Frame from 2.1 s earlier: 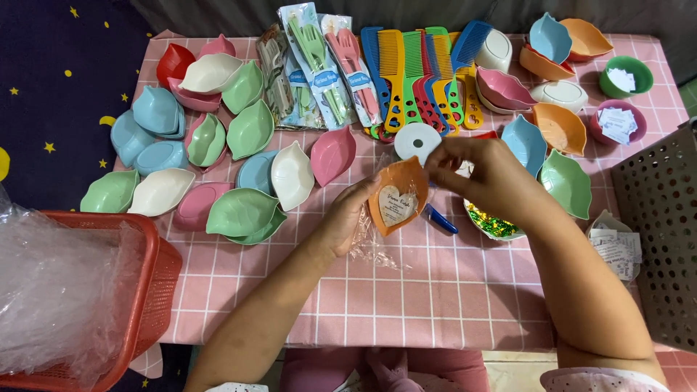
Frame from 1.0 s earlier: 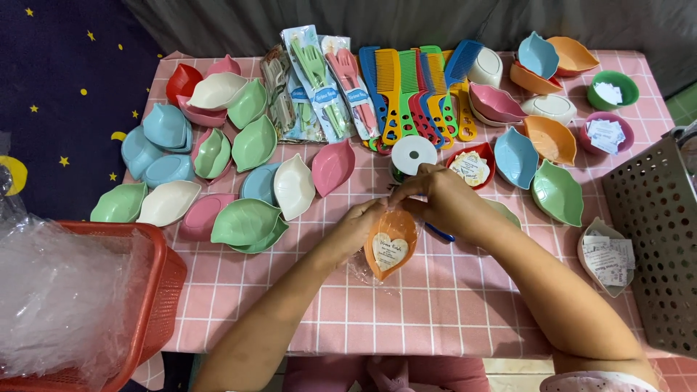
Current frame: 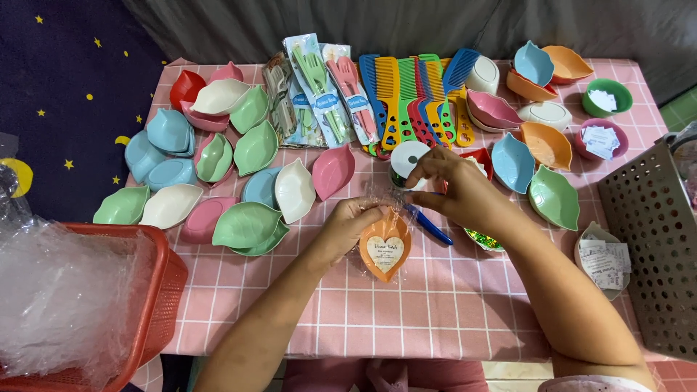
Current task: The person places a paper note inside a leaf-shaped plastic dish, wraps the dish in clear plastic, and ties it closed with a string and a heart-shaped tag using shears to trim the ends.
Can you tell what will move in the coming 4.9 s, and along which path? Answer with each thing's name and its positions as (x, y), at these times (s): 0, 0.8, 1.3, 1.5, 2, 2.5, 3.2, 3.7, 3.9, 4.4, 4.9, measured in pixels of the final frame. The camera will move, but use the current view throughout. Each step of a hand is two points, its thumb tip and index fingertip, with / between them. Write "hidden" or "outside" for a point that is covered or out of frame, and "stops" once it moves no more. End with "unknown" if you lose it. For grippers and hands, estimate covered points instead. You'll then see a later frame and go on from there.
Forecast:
orange leaf dish with heart note in clear plastic bag: (384, 247) (384, 264) (381, 259) (380, 256) (381, 262) (386, 252) (387, 260) (384, 259) stops
left hand: (388, 213)/(395, 206) (397, 229)/(409, 233) (386, 212)/(396, 216) (382, 210)/(389, 217) (391, 209)/(402, 216) (398, 218)/(403, 217) (398, 217)/(406, 220) (392, 210)/(398, 220) (391, 209)/(396, 219) (386, 208)/(391, 208) (388, 205)/(390, 205)
right hand: (410, 201)/(409, 192) (401, 208)/(394, 212) (399, 202)/(390, 205) (402, 208)/(398, 195) (399, 220)/(391, 217) (405, 206)/(399, 203) (405, 203)/(396, 207) (411, 193)/(401, 198) (403, 205)/(400, 200) (401, 209)/(399, 204) (404, 212)/(398, 210)

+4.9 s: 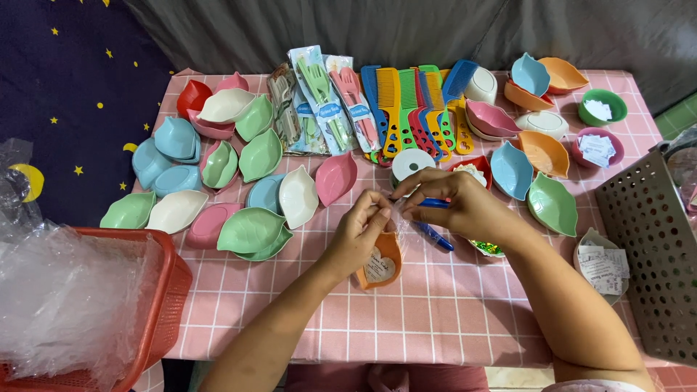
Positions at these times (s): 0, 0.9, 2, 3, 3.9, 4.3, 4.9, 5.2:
orange leaf dish with heart note in clear plastic bag: (380, 261) (383, 251) (386, 257) (388, 262) (391, 273) (396, 275) (373, 235) (383, 236)
left hand: (389, 211)/(391, 210) (392, 214)/(395, 219) (396, 219)/(394, 221) (399, 225)/(395, 227) (392, 225)/(403, 226) (399, 226)/(410, 224) (360, 191)/(368, 194) (354, 187)/(363, 199)
right hand: (405, 217)/(399, 215) (405, 219)/(401, 214) (403, 214)/(405, 215) (404, 220)/(391, 207) (406, 225)/(399, 229) (403, 219)/(394, 227) (392, 224)/(392, 220) (400, 224)/(401, 220)

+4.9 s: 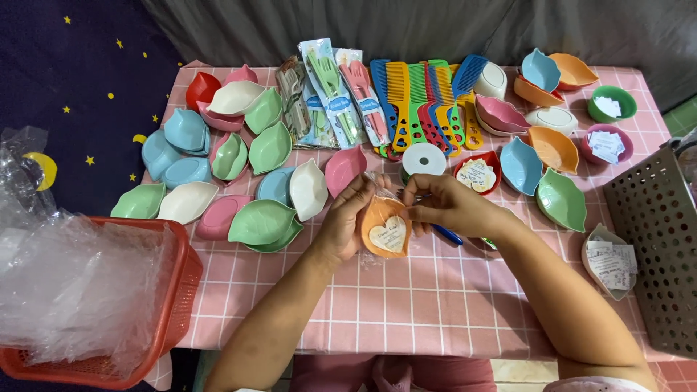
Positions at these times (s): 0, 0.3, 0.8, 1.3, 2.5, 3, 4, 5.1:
orange leaf dish with heart note in clear plastic bag: (386, 228) (395, 228) (392, 233) (395, 239) (399, 243) (417, 269) (409, 261) (425, 259)
metallic twist tie: hidden hidden hidden hidden (497, 213) (441, 219) (428, 227) (415, 239)
left hand: (373, 184)/(380, 187) (367, 180)/(376, 192) (373, 183)/(381, 196) (382, 191)/(390, 197) (389, 195)/(396, 207) (426, 220)/(433, 238) (422, 216)/(430, 233) (419, 214)/(422, 226)
right hand: (405, 217)/(405, 212) (412, 217)/(413, 213) (478, 189)/(478, 184) (501, 213)/(500, 213) (511, 217)/(502, 219) (444, 221)/(444, 215) (432, 213)/(429, 231) (421, 242)/(416, 239)

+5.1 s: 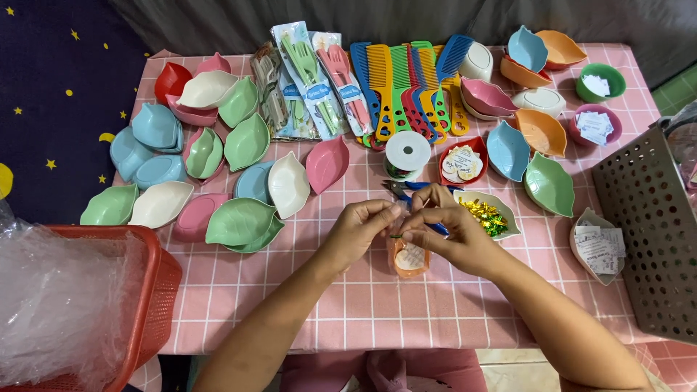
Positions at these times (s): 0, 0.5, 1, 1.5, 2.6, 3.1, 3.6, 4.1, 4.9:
orange leaf dish with heart note in clear plastic bag: (408, 255) (410, 254) (412, 251) (411, 250) (408, 248) (405, 249) (404, 247) (406, 243) (404, 240)
metallic twist tie: (397, 234) (399, 226) (400, 224) (408, 221) (405, 216) (402, 215) (402, 213) stops
left hand: (402, 208)/(405, 220) (403, 209)/(409, 217) (404, 209)/(410, 216) (409, 212)/(410, 209) (401, 214)/(400, 195) (398, 216)/(408, 203) (394, 215)/(401, 207) (394, 212)/(393, 191) (399, 211)/(400, 208)
right hand: (403, 238)/(398, 235) (405, 230)/(406, 227) (404, 228)/(408, 230) (405, 222)/(404, 222) (407, 215)/(406, 212) (406, 214)/(407, 210) (408, 215)/(407, 214) (403, 214)/(401, 209) (406, 211)/(404, 207)

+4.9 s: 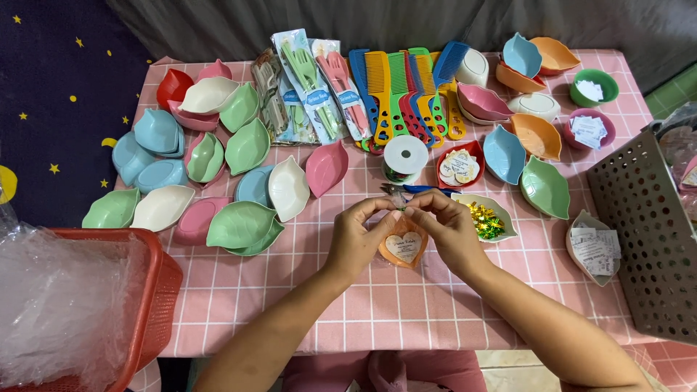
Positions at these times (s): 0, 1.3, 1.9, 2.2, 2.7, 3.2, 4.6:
orange leaf dish with heart note in clear plastic bag: (402, 243) (394, 251) (392, 249) (392, 253) (392, 251) (390, 255) (406, 235)
metallic twist tie: (402, 211) (402, 214) (403, 214) (402, 214) (401, 213) (402, 212) (420, 213)
left hand: (397, 214)/(398, 211) (403, 219)/(400, 208) (400, 219)/(399, 211) (401, 219)/(400, 210) (398, 214)/(399, 206) (399, 214)/(399, 197) (423, 252)/(407, 210)
right hand: (404, 214)/(401, 210) (405, 219)/(404, 208) (405, 218)/(402, 212) (403, 218)/(400, 210) (404, 216)/(405, 213) (404, 214)/(401, 212) (427, 193)/(427, 199)

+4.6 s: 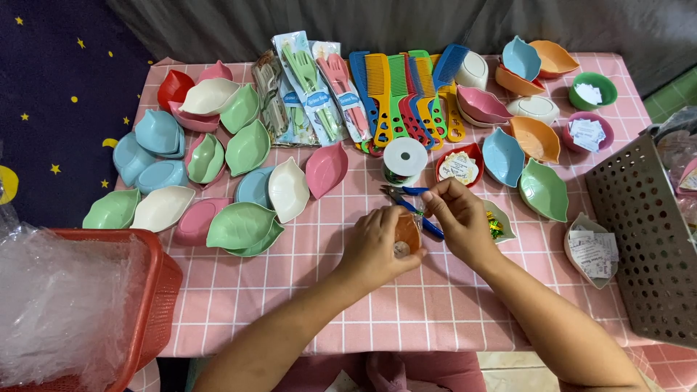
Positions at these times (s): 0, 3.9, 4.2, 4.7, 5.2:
orange leaf dish with heart note in clear plastic bag: (405, 236) outside stops
left hand: (422, 254)/(406, 212) (375, 202)/(382, 204) (372, 200)/(379, 201) (258, 201)/(242, 174) (45, 295)/(23, 283)
right hand: (426, 195)/(426, 202) (683, 272)/outside (524, 145)/(533, 133) (483, 150)/(499, 141) (470, 156)/(485, 143)

